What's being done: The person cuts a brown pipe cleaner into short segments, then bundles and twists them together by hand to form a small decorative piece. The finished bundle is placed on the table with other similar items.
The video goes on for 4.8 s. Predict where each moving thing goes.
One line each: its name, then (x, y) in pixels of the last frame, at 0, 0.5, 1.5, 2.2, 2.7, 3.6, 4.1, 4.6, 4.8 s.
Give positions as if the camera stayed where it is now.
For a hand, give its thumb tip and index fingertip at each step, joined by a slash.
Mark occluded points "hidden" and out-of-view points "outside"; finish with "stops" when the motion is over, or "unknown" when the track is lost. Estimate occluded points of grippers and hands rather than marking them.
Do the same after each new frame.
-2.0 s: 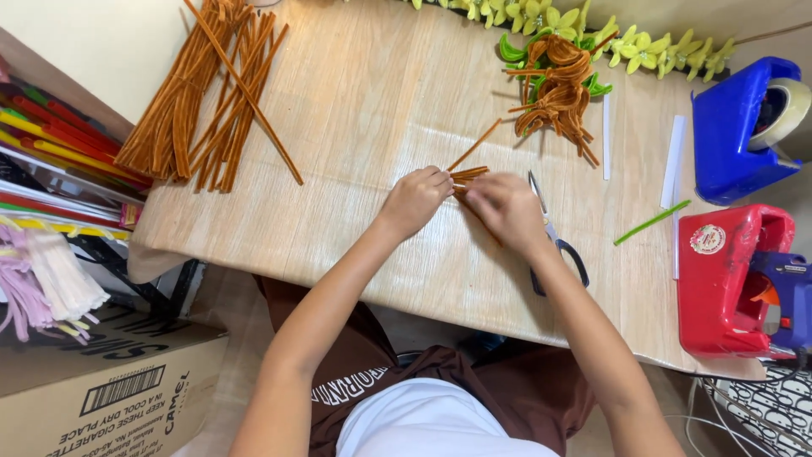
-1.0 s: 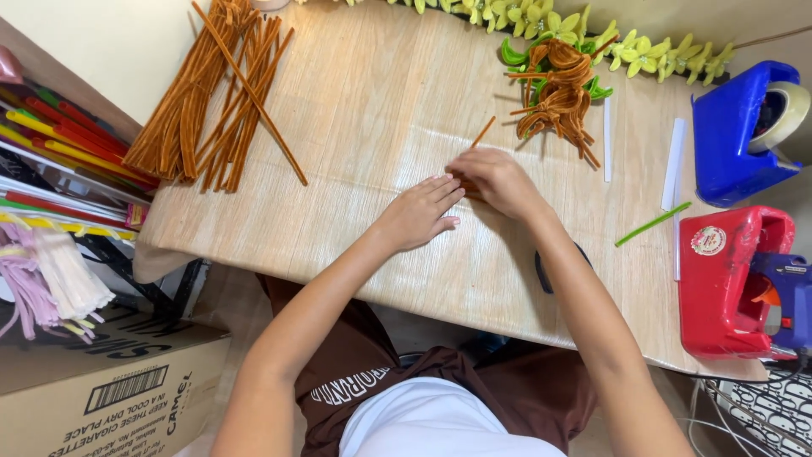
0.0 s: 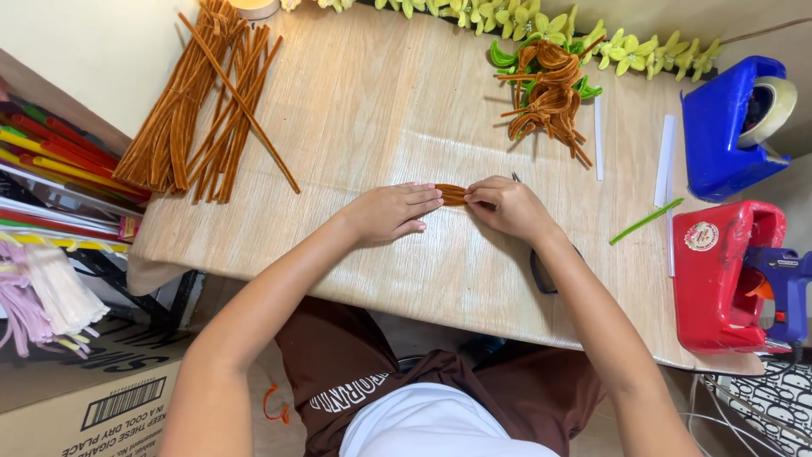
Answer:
small brown pipe cleaner bundle: (450, 196) (450, 194) (444, 209) (463, 195) (465, 198) (467, 201) (464, 195) stops
left hand: (427, 229)/(441, 203) (425, 231)/(440, 204) (455, 204)/(452, 204) (449, 201)/(458, 194) (457, 208)/(456, 197) (450, 230)/(466, 205) (449, 236)/(465, 204) stops
right hand: (471, 206)/(471, 204) (471, 200)/(470, 194) (476, 205)/(475, 197) (475, 206)/(473, 193) (468, 183)/(457, 183) (469, 189)/(460, 180) (471, 209)/(467, 193) (478, 204)/(471, 200) (475, 205)/(471, 199)

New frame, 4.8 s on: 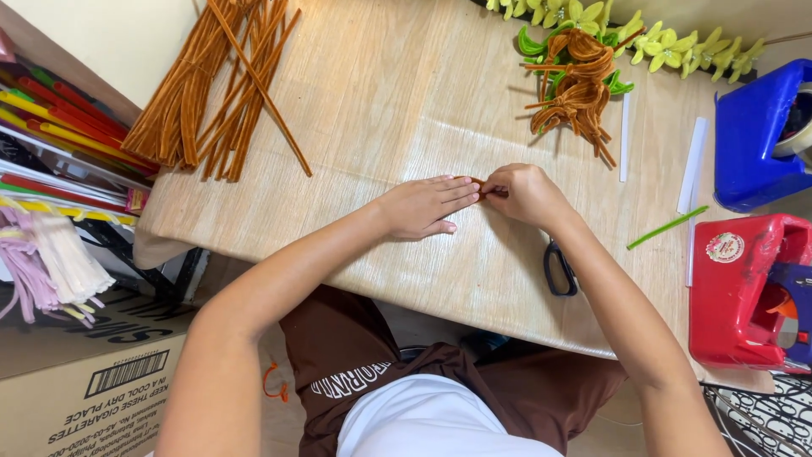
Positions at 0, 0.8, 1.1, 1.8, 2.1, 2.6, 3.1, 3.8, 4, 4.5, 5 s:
small brown pipe cleaner bundle: (481, 188) (478, 186) (466, 193) (458, 231) (452, 229) (483, 218) (482, 250) (479, 243) (491, 260) (462, 238) (485, 208)
left hand: (456, 232)/(478, 198) (455, 233)/(477, 198) (455, 194)/(465, 155) (489, 228)/(481, 226) (476, 222)/(476, 229) (492, 228)/(498, 227) (478, 253)/(471, 257) (474, 243)/(471, 249) (486, 265)/(485, 269) (480, 232)/(488, 234) (483, 215)/(484, 219)
right hand: (490, 199)/(486, 193) (489, 198)/(481, 178) (494, 201)/(486, 175) (498, 222)/(480, 197) (491, 225)/(495, 216) (496, 221)/(492, 231) (497, 226)/(497, 232) (498, 236)/(493, 245) (491, 253)/(493, 261) (498, 203)/(483, 179) (488, 205)/(489, 206)

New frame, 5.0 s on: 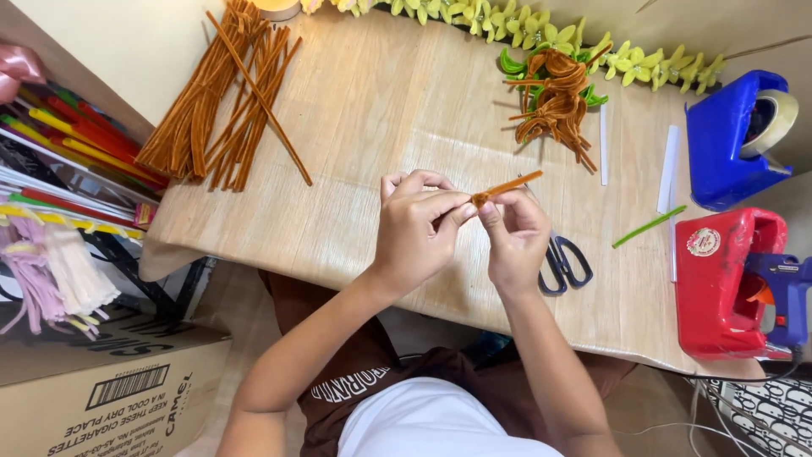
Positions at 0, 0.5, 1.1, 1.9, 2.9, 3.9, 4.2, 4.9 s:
small brown pipe cleaner bundle: (475, 202) (468, 236) (481, 253) (460, 291) (492, 239) (473, 230) (466, 230) (475, 222)
left hand: (473, 207)/(474, 211) (478, 229)/(488, 238) (483, 252)/(473, 260) (457, 288)/(454, 280) (481, 252)/(484, 276) (471, 253)/(466, 273) (466, 251)/(470, 267) (464, 258)/(479, 262)
right hand: (477, 201)/(479, 202) (503, 217)/(498, 235) (494, 250)/(490, 253) (461, 293)/(452, 300) (495, 227)/(482, 218) (468, 230)/(468, 210) (467, 223)/(459, 210) (481, 209)/(474, 206)

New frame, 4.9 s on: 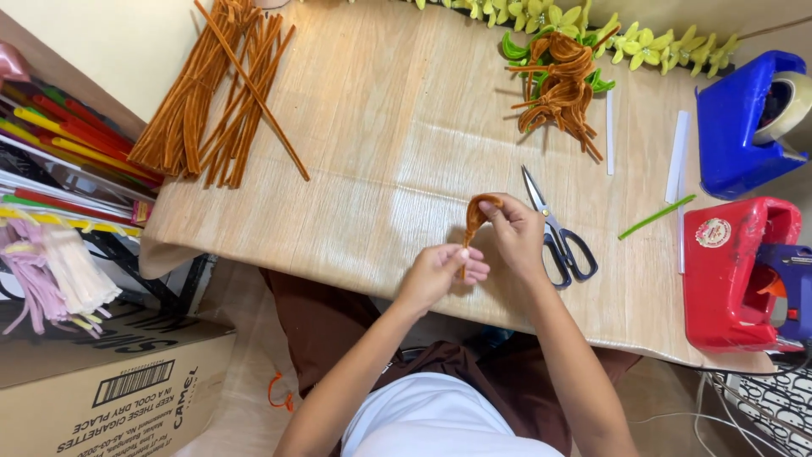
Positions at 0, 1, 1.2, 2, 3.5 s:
small brown pipe cleaner bundle: (476, 213) (471, 226) (472, 232) (470, 219) (472, 205)
left hand: (465, 251)/(480, 255) (463, 245)/(467, 264) (466, 251)/(469, 270) (468, 233)/(476, 249) (467, 220)/(477, 228)
right hand: (482, 201)/(475, 198) (492, 212)/(479, 204) (494, 213)/(482, 211) (461, 207)/(454, 208) (461, 210)/(459, 205)

